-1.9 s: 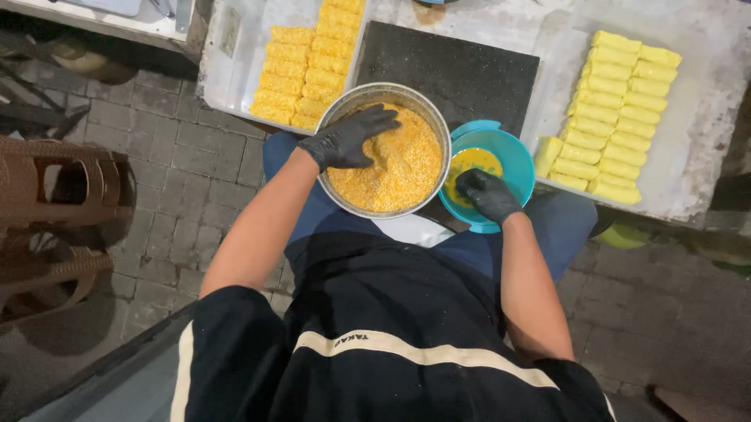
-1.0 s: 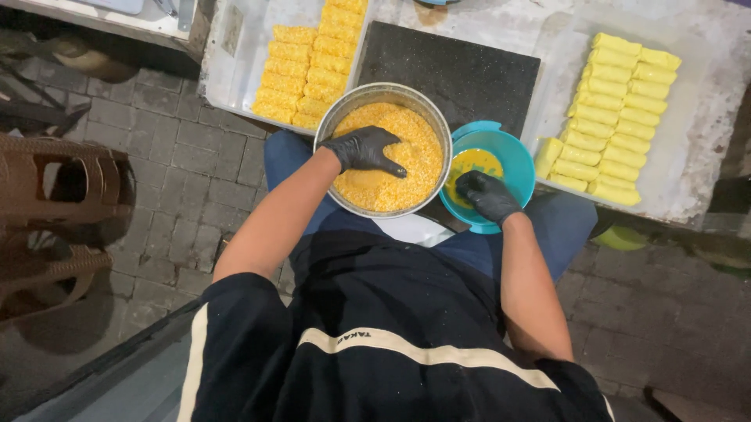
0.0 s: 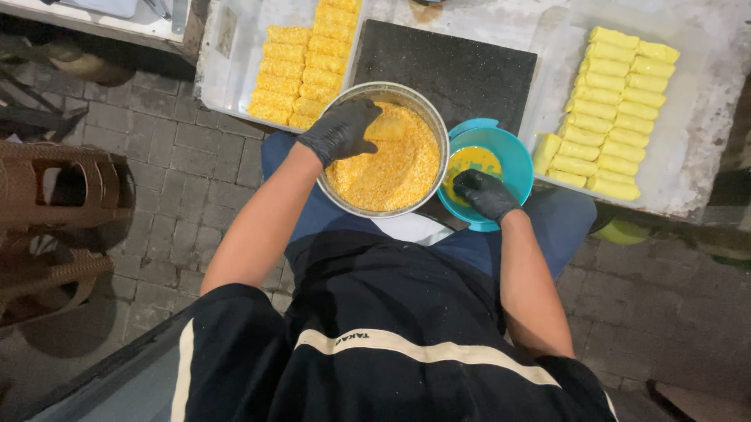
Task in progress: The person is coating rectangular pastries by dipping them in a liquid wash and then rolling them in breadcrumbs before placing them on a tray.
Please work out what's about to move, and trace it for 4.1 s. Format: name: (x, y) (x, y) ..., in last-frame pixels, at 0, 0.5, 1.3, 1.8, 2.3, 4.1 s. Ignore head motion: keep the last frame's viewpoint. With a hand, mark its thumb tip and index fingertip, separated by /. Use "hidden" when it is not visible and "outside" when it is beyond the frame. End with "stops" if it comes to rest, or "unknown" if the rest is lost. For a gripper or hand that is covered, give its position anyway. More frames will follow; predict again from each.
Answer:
breadcrumb-coated pastry roll: (380, 123) (389, 132) (376, 131) (266, 23) (285, 0) (301, 14)
left hand: (376, 154)/(379, 112) (379, 145)/(385, 120) (375, 141)/(379, 132) (283, 27)/(269, 24) (281, 6)/outside (302, 2)/outside
right hand: (457, 186)/(456, 180) (458, 186)/(457, 177) (462, 182)/(469, 160) (461, 171)/(482, 150) (471, 130)/(465, 146) (460, 176)/(465, 149)

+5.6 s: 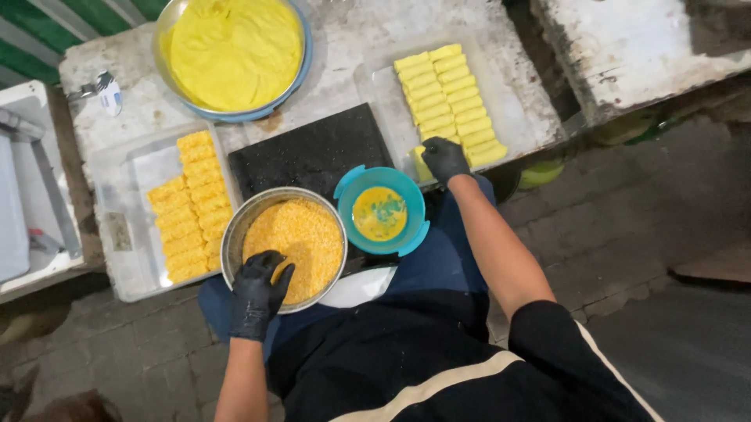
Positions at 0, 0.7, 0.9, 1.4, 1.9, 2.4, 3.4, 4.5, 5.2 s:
yellow pastry roll: (422, 162) (411, 155) (413, 156) (417, 151) (373, 202) (367, 215) (374, 207) stops
right hand: (423, 155)/(424, 145) (408, 165)/(414, 145) (411, 162)/(417, 147) (411, 142)/(406, 140) (372, 217)/(370, 191) (372, 222)/(370, 205) (379, 210)/(378, 199) (384, 202)/(383, 194) (377, 213)/(377, 196)

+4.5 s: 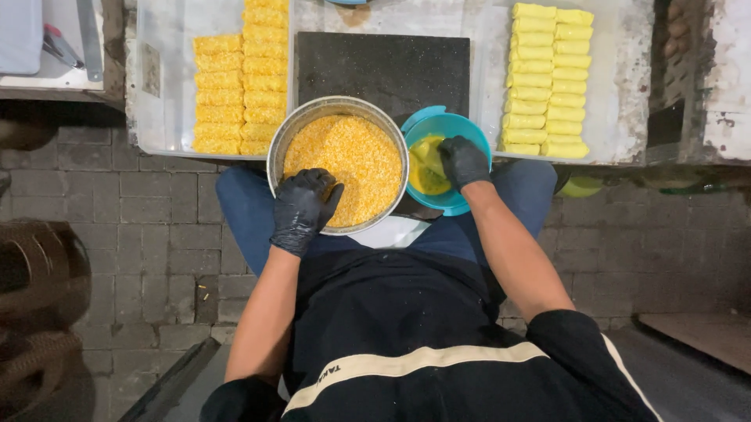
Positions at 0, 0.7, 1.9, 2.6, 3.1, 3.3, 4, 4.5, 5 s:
yellow pastry roll: (429, 154) (425, 152) (442, 148) (452, 146) (460, 143) (463, 143) (342, 170) stops
left hand: (340, 188)/(332, 184) (341, 188)/(333, 184) (341, 189)/(332, 184) (340, 187)/(331, 182) (338, 186)/(330, 181) (337, 187)/(329, 181) (300, 158)/(299, 150) (343, 210)/(304, 159) (341, 208)/(316, 170)
right hand: (440, 154)/(441, 146) (429, 163)/(433, 146) (429, 171)/(428, 147) (463, 144)/(459, 128) (452, 157)/(460, 136) (453, 154)/(461, 135) (345, 179)/(340, 175) (453, 142)/(454, 134) (429, 154)/(428, 145)

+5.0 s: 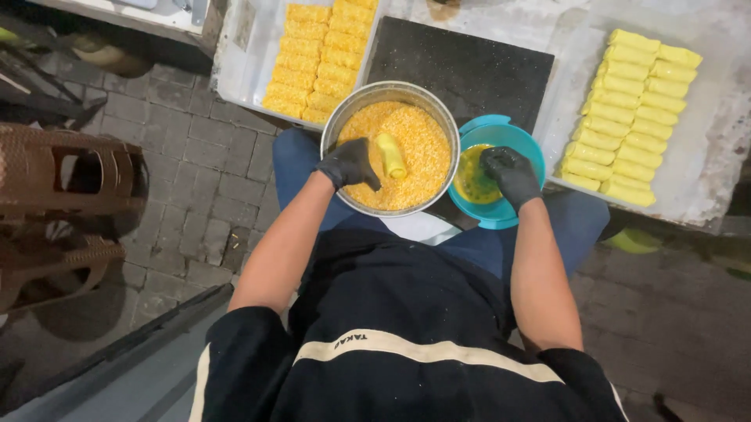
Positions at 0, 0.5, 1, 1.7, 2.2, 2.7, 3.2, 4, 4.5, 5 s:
left hand: (381, 193)/(368, 152) (403, 175)/(387, 138) (394, 190)/(372, 161) (399, 191)/(415, 133) (415, 166)/(400, 129) (419, 172)/(402, 125) (420, 168)/(402, 131) (408, 169)/(391, 132) (416, 162)/(403, 132) (405, 171)/(404, 136)
right hand: (481, 162)/(483, 154) (479, 164)/(481, 158) (476, 169)/(479, 161) (479, 171)/(478, 162) (475, 175)/(478, 164) stops

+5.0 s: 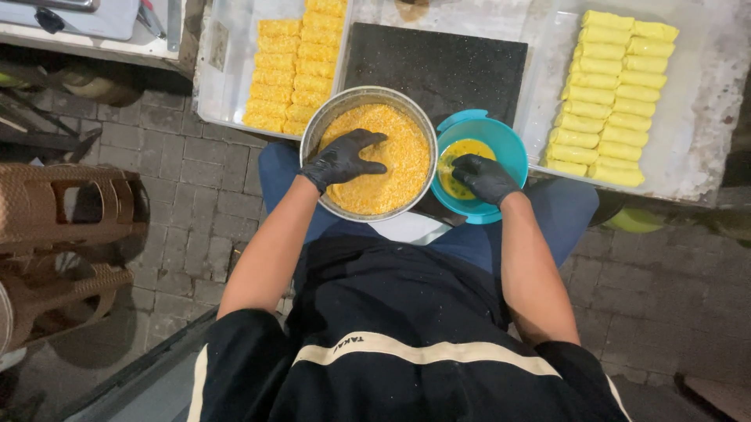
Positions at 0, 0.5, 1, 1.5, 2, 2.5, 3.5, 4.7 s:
left hand: (385, 174)/(382, 139) (394, 171)/(393, 142) (392, 176)/(388, 149) (385, 182)/(378, 144) (388, 168)/(386, 147) (386, 150)/(379, 133) (381, 141)/(363, 119) (368, 118)/(379, 125)

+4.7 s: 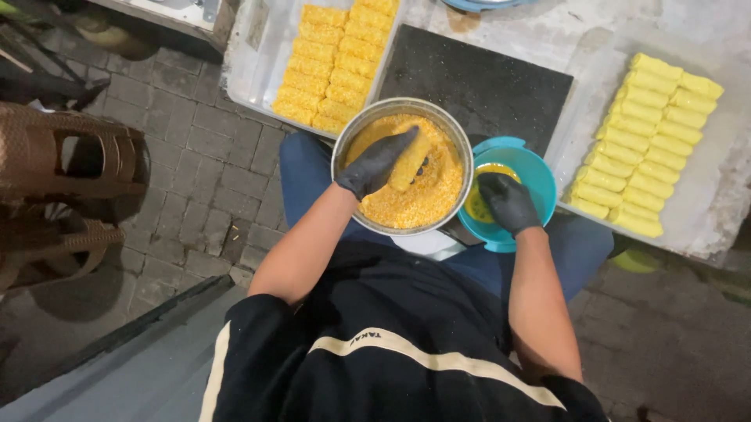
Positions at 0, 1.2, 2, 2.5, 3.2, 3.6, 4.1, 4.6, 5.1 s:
yellow pastry roll: (410, 162) outside outside outside (335, 1) outside stops
yellow pastry roll: (637, 224) (637, 224) (637, 224) (637, 224) (637, 224) (637, 224) (637, 224) (637, 224) (629, 201)
left hand: (414, 136)/(419, 142) outside outside outside outside outside (408, 171)/(420, 152) (401, 174)/(402, 164) (401, 177)/(399, 166)
right hand: (479, 186)/(481, 179) (483, 210)/(498, 175) (484, 206)/(498, 177) (483, 206)/(503, 173) (484, 205)/(502, 172) (478, 208)/(499, 176) (484, 179)/(490, 162) (587, 172)/(593, 163) (615, 210)/(636, 200)

